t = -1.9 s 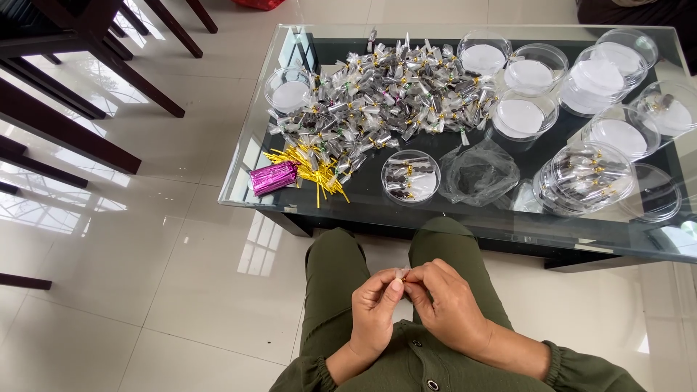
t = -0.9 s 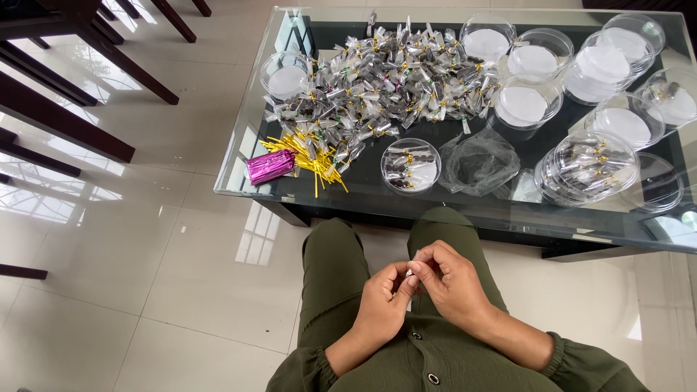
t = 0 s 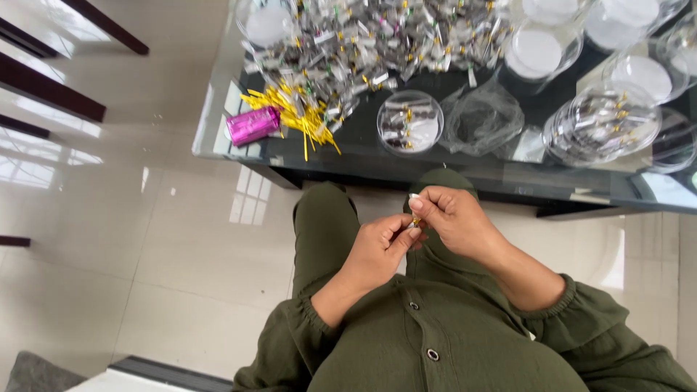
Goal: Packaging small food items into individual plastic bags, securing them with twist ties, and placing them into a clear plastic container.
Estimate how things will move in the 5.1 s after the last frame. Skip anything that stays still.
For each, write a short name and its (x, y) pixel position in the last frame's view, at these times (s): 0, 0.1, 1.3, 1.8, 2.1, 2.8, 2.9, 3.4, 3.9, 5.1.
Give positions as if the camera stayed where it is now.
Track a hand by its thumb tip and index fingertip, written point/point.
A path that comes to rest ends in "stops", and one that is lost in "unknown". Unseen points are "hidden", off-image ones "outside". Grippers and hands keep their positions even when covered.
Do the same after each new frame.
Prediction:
clear candy packet with gold twist tie: (416, 218) (414, 225) (432, 103) (410, 124) (403, 120) hidden hidden hidden hidden hidden
clear candy packet with gold twist tie: hidden hidden hidden hidden hidden hidden (385, 109) (410, 212) (416, 228) (418, 232)
left hand: (421, 226)/(425, 231) (419, 232)/(423, 234) (334, 189)/(304, 166) (334, 190)/(307, 167) (335, 190)/(307, 166) (343, 190)/(310, 165) (345, 190)/(313, 166) (368, 221)/(392, 220) (407, 243)/(411, 238) (413, 246)/(409, 245)
right hand: (411, 199)/(411, 216) (412, 205)/(412, 221) (444, 90)/(450, 81) (412, 128)/(405, 130) (385, 97)/(376, 89) unknown

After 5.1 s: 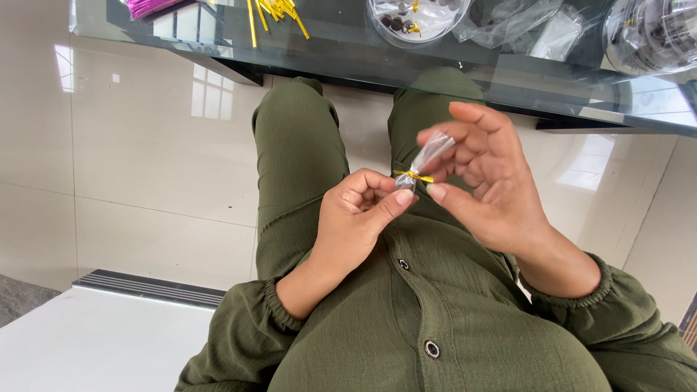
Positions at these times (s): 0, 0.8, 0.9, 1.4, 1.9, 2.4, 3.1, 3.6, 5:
clear candy packet with gold twist tie: (415, 174) (417, 196) (404, 188) (392, 222) (368, 230) (391, 232) (474, 47) outside outside
left hand: (407, 195)/(401, 192) (412, 215)/(418, 202) (402, 208)/(404, 190) (389, 220)/(394, 215) (360, 228)/(363, 226) (383, 226)/(383, 218) (454, 114)/(430, 74) (458, 50)/outside (426, 63)/outside
right hand: (432, 184)/(447, 119) (433, 181)/(424, 164) (442, 176)/(438, 155) (397, 222)/(397, 236) (382, 229)/(382, 240) (385, 221)/(389, 231) (477, 70)/(487, 52) outside outside

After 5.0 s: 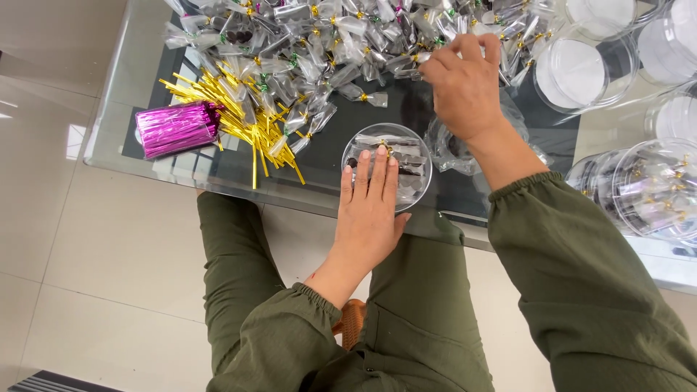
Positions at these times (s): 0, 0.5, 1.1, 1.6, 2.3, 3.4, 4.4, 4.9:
clear candy packet with gold twist tie: (431, 59) (444, 135) (395, 212) (388, 189) (388, 188) (377, 174) hidden hidden
clear candy packet with gold twist tie: hidden hidden hidden hidden hidden hidden (447, 79) (389, 101)
left hand: (404, 213)/(394, 161) (423, 216)/(385, 152) (390, 220)/(388, 210) (375, 212)/(362, 165) (407, 224)/(394, 175) (376, 186)/(337, 131) (350, 100)/(350, 76) (371, 104)/(367, 86)
right hand: (444, 62)/(430, 73) (456, 131)/(452, 124) (397, 207)/(400, 197) (400, 185)/(397, 180) (403, 189)/(405, 189) (411, 203)/(414, 187) (459, 75)/(480, 60) (422, 109)/(430, 103)

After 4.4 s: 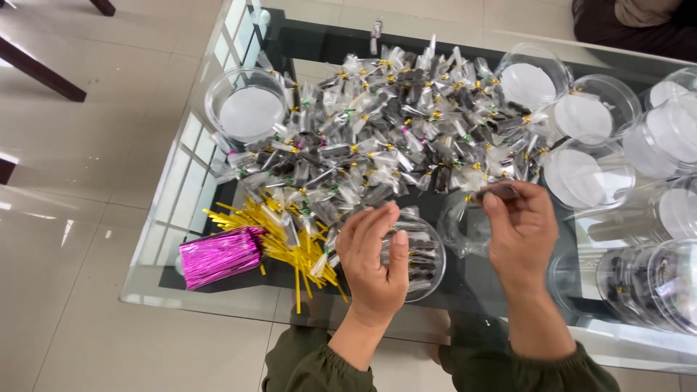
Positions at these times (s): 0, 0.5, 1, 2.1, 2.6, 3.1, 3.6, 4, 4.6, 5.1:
clear candy packet with gold twist tie: (477, 197) (431, 223) (424, 212) (405, 260) hidden hidden hidden hidden hidden hidden
clear candy packet with gold twist tie: (442, 172) (442, 172) (442, 172) (442, 172) (442, 172) (447, 188) (440, 197) (446, 199) (412, 237) (410, 241)
left hand: (401, 231)/(399, 210) (419, 232)/(412, 215) (395, 220)/(378, 188) (396, 246)/(403, 228) (446, 269)/(416, 222) (452, 280)/(418, 227) (435, 257)/(409, 219) (423, 247)/(403, 216) (403, 239)/(375, 210) (401, 238)/(381, 206)
right hand: (488, 194)/(506, 182) (460, 226)/(465, 220) (441, 230)/(446, 215) (427, 259)/(418, 264) (437, 208)/(435, 188) (439, 207)/(449, 200) (468, 208)/(466, 202) (454, 219)/(456, 201) (434, 248)/(422, 231) (424, 250)/(420, 237)

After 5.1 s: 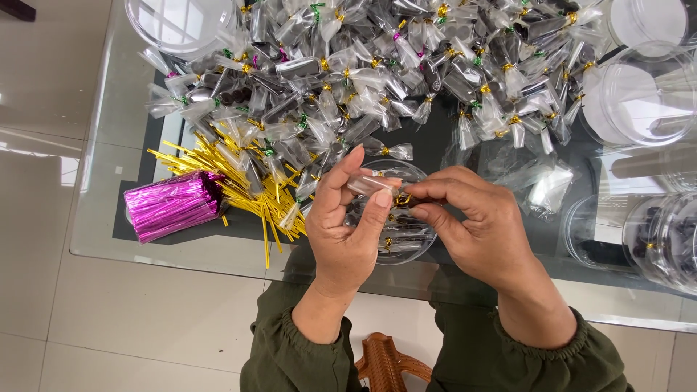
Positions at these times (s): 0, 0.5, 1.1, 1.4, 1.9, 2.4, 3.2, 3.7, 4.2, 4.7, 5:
clear candy packet with gold twist tie: (396, 196) (396, 177) (405, 183) hidden hidden hidden hidden hidden hidden hidden hidden
clear candy packet with green twist tie: (475, 109) (475, 109) (475, 109) (480, 108) (473, 131) (399, 188) (371, 197) (365, 196) (362, 199) (364, 192) (370, 190)
left hand: (384, 193)/(361, 151) (377, 203)/(373, 156) (416, 214)/(399, 165) (419, 213)/(401, 162) (413, 210)/(383, 156) (370, 195)/(356, 157) (322, 169)/(317, 150) (328, 166)/(330, 147) (338, 165)/(335, 146) (347, 191)/(339, 176) (362, 198)/(347, 165)
right hand: (415, 207)/(411, 190) (418, 179)/(412, 175) (476, 131)/(485, 110) (483, 125)/(485, 100) (505, 130)/(493, 122) (428, 186)/(423, 166) (387, 192)/(382, 196) (366, 206)/(365, 169) (362, 211)/(358, 190) (383, 205)/(383, 176) (385, 199)/(384, 188)

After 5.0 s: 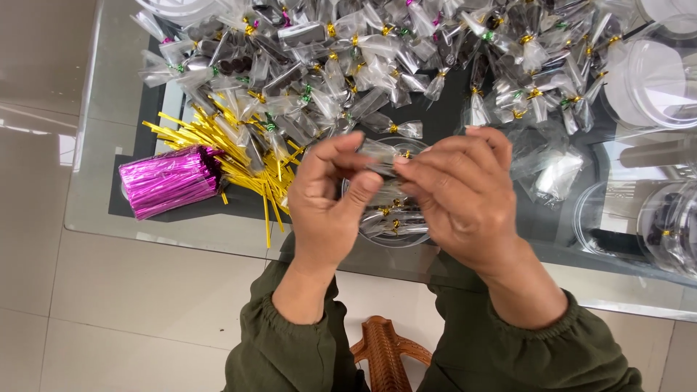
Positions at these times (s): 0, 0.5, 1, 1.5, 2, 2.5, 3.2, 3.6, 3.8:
clear candy packet with gold twist tie: (475, 91) (475, 91) (475, 91) (464, 108) (412, 183) (373, 196) (387, 228) (386, 234) (376, 217)
left hand: (373, 176)/(357, 141) (379, 176)/(389, 141) (433, 210)/(409, 144) (435, 208)/(410, 145) (367, 177)/(357, 142) (352, 166)/(356, 150) (388, 182)/(401, 147) (375, 174)/(380, 130) (367, 173)/(375, 132)
right hand: (397, 177)/(397, 166) (388, 190)/(395, 215) (489, 112)/(489, 98) (477, 129)/(469, 121) (439, 182)/(443, 185) (397, 210)/(401, 204) (401, 229)/(403, 240) (408, 230)/(402, 230) (391, 208)/(384, 226)

